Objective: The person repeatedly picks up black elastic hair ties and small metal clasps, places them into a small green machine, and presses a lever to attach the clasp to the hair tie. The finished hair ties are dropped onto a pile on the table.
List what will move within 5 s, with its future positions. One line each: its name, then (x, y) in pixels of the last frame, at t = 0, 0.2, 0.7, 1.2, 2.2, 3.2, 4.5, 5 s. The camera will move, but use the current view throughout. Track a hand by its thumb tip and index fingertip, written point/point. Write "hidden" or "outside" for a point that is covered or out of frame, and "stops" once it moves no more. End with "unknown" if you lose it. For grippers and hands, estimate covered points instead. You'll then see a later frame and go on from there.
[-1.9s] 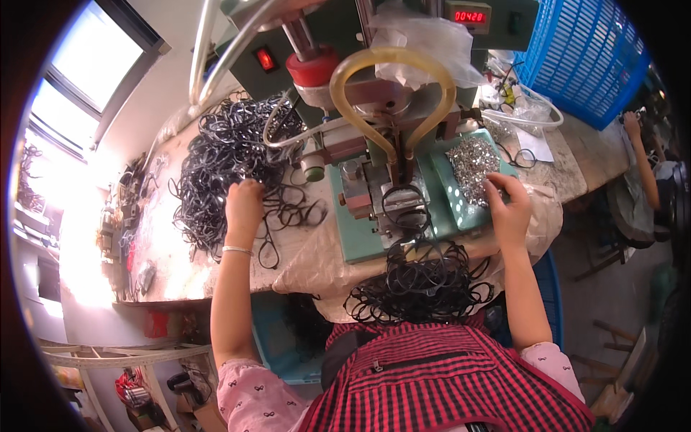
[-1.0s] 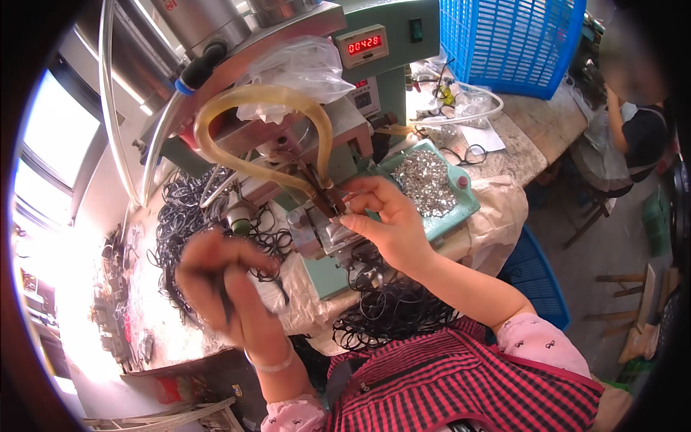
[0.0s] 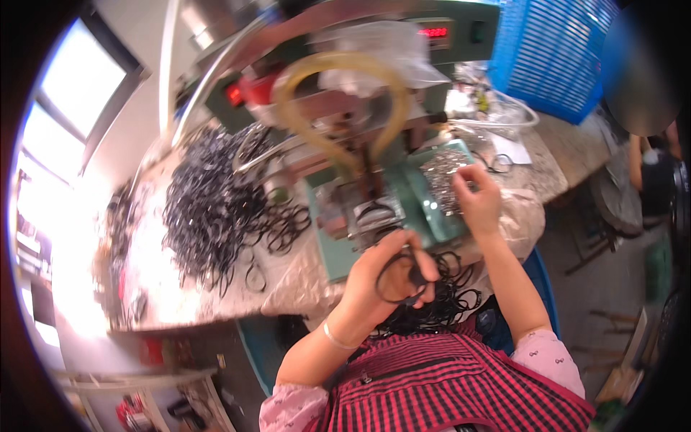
black double-loop piece: (397, 270) (397, 256) (385, 256) (385, 256) hidden hidden hidden hidden
black double-loop piece: (254, 268) (254, 268) (255, 258) (242, 263) (376, 270) (389, 251) (389, 251) hidden
black double-loop piece: hidden hidden hidden hidden hidden hidden (260, 223) (262, 201)
small metal clasp: hidden hidden (439, 175) (434, 220) hidden hidden hidden hidden
small metal clasp: hidden hidden hidden hidden hidden hidden (377, 185) (370, 198)
left hand: (391, 233)/(418, 241) (383, 264)/(396, 257) (262, 264)/(255, 267) (257, 248)/(235, 234) (391, 266)/(393, 256) (303, 284)/(285, 272) (243, 219)/(244, 211) (263, 209)/(262, 192)
right hand: (455, 179)/(458, 179) (465, 180)/(465, 178) (445, 185)/(444, 178) (441, 227)/(443, 216) (447, 192)/(450, 180) (454, 188)/(455, 185) (389, 189)/(390, 179) (374, 205)/(387, 170)

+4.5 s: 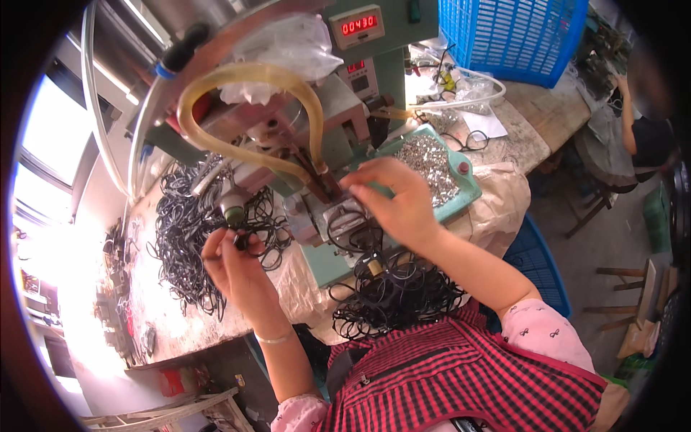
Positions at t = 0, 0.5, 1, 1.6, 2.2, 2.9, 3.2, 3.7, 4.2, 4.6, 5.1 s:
black double-loop piece: (240, 241) (230, 222) (353, 244) (372, 254) (363, 253) (363, 253) hidden hidden hidden hidden hidden
black double-loop piece: hidden hidden hidden hidden (229, 241) (253, 269) (241, 239) (359, 245) (353, 218) (358, 234) (363, 251)
small metal clasp: (343, 186) (338, 200) hidden hidden hidden hidden hidden hidden hidden hidden hidden
small metal clasp: hidden hidden hidden hidden (423, 167) (349, 193) (337, 200) hidden hidden hidden hidden
left hand: (222, 240)/(222, 232) (230, 230)/(227, 214) (369, 265)/(373, 256) (362, 287)/(361, 275) (235, 236)/(230, 242) (220, 270)/(241, 273) (182, 239)/(223, 235) (407, 291)/(374, 285) (444, 276)/(420, 262) (244, 229)/(228, 221) (261, 232)/(269, 216)
right hand: (356, 188)/(355, 178) (343, 207)/(352, 169) (433, 180)/(433, 176) (427, 162)/(427, 157) (432, 175)/(430, 166) (355, 202)/(360, 179) (339, 205)/(343, 175) (425, 174)/(428, 169) (442, 153)/(445, 140) (448, 140)/(446, 135) (444, 182)/(442, 176)

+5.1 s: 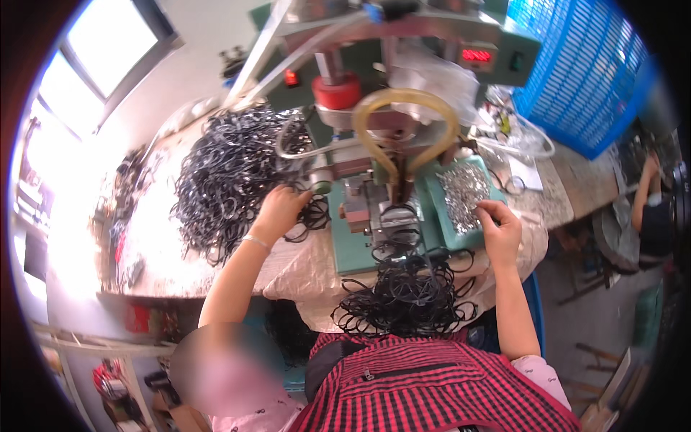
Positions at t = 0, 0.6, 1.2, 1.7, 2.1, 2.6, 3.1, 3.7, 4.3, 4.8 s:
black double-loop piece: (307, 205) (256, 215) (353, 257) (403, 233) (411, 250) (411, 250) (411, 250) hidden hidden hidden
black double-loop piece: hidden hidden hidden hidden hidden (301, 282) (317, 293) (306, 224) (403, 246) (405, 252)
small metal clasp: (477, 206) (403, 187) hidden hidden hidden hidden hidden hidden hidden hidden
small metal clasp: hidden hidden hidden hidden hidden (467, 187) (423, 191) (399, 201) hidden hidden
left hand: (292, 204)/(304, 192) (253, 201)/(253, 187) (384, 254)/(386, 245) (410, 259)/(421, 249) (375, 323)/(377, 314) (298, 287)/(302, 274) (314, 291)/(318, 294) (336, 222)/(338, 206) (407, 268)/(409, 259) (304, 274)/(298, 264)
right hand: (479, 213)/(478, 208) (410, 197)/(422, 174) (432, 205)/(433, 175) (474, 197)/(476, 193) (468, 202)/(470, 196) (470, 193)/(468, 185) (431, 200)/(432, 186) (405, 224)/(413, 184) (459, 202)/(464, 202) (472, 193)/(473, 188)

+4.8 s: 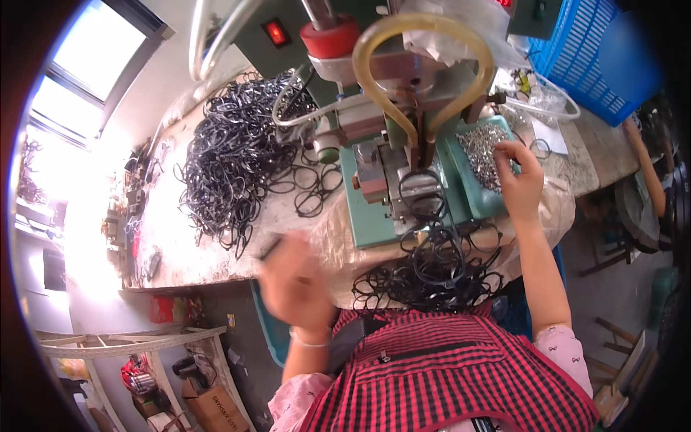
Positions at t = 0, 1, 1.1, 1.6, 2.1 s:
black double-loop piece: hidden (257, 185) (267, 193) (343, 188) (449, 219)
small metal clasp: (497, 149) (420, 153) (425, 156) hidden hidden
left hand: (317, 253)/(310, 244) (261, 180)/(252, 175) (269, 183)/(262, 178) (358, 226)/(363, 221) (442, 229)/(455, 222)
right hand: (497, 155)/(498, 149) (431, 162)/(437, 141) (429, 163)/(438, 139) (442, 179)/(441, 144) (502, 159)/(504, 152)

